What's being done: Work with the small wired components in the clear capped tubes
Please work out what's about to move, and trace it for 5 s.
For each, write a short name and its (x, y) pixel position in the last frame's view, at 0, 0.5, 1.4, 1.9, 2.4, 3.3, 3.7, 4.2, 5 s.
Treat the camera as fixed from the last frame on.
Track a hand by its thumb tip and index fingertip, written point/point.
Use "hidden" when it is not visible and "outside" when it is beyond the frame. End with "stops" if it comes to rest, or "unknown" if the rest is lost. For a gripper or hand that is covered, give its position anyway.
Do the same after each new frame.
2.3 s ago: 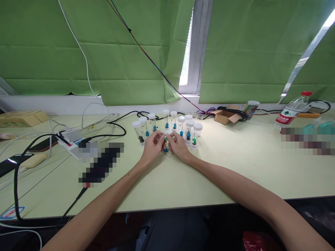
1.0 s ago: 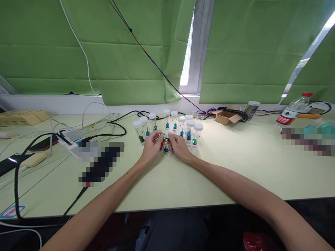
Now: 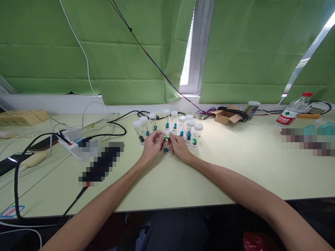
right hand: (170, 132)/(170, 145) (165, 137)/(168, 140) (165, 137)/(168, 140) (168, 133)/(169, 143) (165, 137)/(168, 140) (165, 137)/(168, 141) (168, 133)/(168, 143) (165, 137)/(168, 142) (165, 137)/(167, 142)

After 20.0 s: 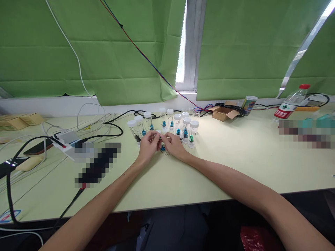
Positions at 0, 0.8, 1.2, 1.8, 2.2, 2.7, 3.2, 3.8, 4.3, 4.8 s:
right hand: (160, 135)/(164, 143) (162, 133)/(165, 145) (161, 133)/(164, 145) (162, 132)/(166, 150) (162, 132)/(166, 150) (162, 133)/(163, 147) (162, 133)/(165, 150) (161, 134)/(163, 148) (160, 136)/(162, 145) (160, 136)/(162, 141)

